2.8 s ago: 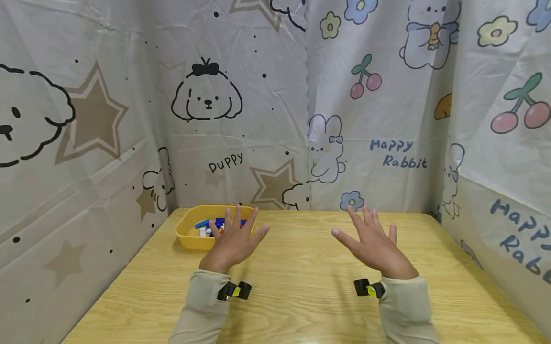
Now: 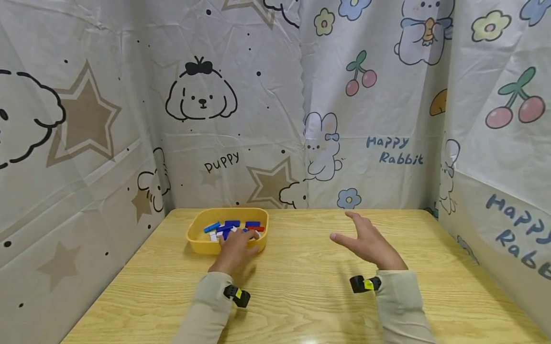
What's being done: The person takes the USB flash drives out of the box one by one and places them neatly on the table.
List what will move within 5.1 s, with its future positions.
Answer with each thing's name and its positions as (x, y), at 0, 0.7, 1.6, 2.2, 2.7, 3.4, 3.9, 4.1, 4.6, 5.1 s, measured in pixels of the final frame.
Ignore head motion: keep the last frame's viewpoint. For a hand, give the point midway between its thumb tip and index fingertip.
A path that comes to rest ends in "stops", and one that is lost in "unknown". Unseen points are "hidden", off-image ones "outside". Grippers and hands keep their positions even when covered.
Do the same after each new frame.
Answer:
yellow plastic box: (228, 230) (259, 244) (291, 257) (293, 259) (295, 258) (299, 253) stops
left hand: (254, 241) (290, 253) (322, 275) (296, 242) (261, 228) (255, 234) stops
right hand: (331, 221) (330, 224) (324, 245) (325, 248) (327, 247) (332, 242) (331, 241) (325, 237) (311, 251) (312, 251)

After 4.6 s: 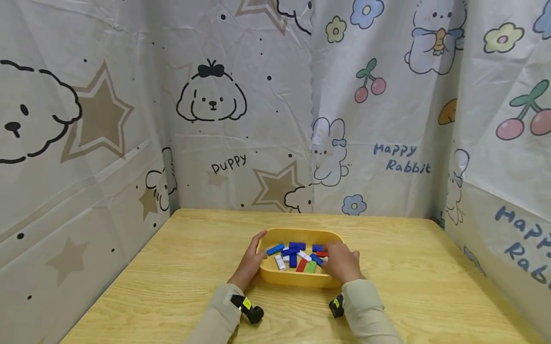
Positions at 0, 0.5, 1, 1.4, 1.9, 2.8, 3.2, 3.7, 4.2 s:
white USB flash drive: hidden hidden hidden (321, 250) (331, 242) (340, 262) (341, 276) (350, 295) (349, 297)
right hand: (316, 256) (317, 256) (313, 257) (311, 250) (318, 240) (329, 262) (333, 274) (337, 282) (335, 284)

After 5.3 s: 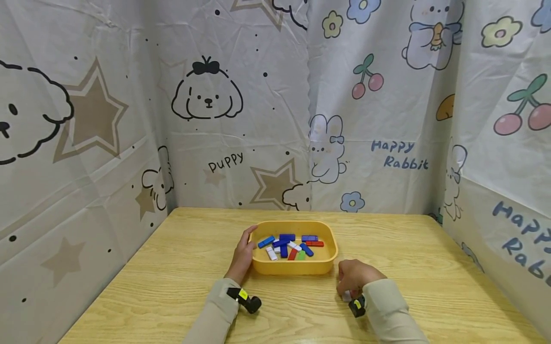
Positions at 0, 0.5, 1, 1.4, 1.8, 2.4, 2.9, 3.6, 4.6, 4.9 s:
right hand: (334, 283) (334, 277) (329, 252) (315, 247) (305, 248) (299, 251) (295, 255) stops

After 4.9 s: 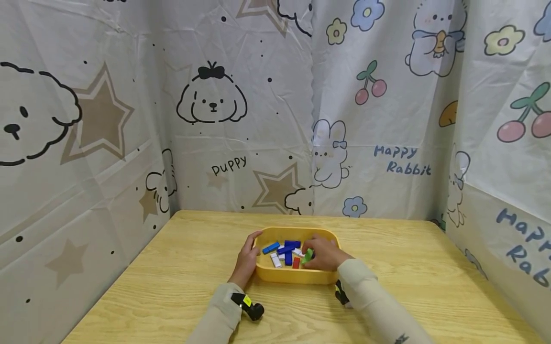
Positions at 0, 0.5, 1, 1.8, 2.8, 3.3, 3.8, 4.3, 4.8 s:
green USB flash drive: (307, 256) (316, 255) (323, 263) (328, 281) (332, 296) stops
right hand: (296, 257) (304, 257) (310, 265) (316, 282) (321, 297) (320, 298) (320, 298) (314, 289) (311, 270)

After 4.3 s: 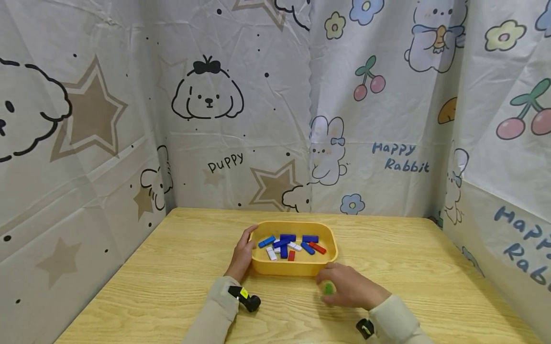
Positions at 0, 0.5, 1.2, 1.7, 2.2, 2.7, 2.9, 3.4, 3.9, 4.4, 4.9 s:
right hand: (311, 287) (308, 268) (307, 252) (308, 251) (308, 249) (308, 249) (308, 249) (306, 249) (305, 246) (309, 239) (308, 252)

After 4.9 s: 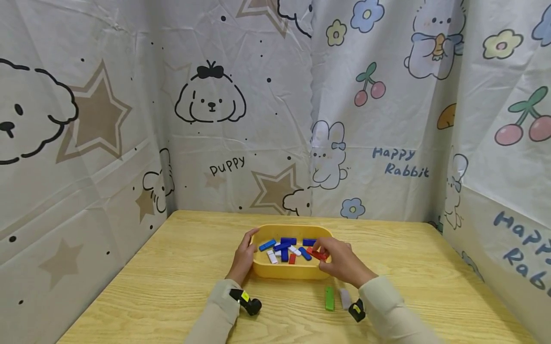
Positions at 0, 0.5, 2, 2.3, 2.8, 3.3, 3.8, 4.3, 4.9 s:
red USB flash drive: (317, 254) (314, 270) (313, 294) stops
right hand: (309, 255) (307, 270) (305, 293) (305, 293) (305, 293) (305, 293) (303, 287) (304, 269) (299, 254)

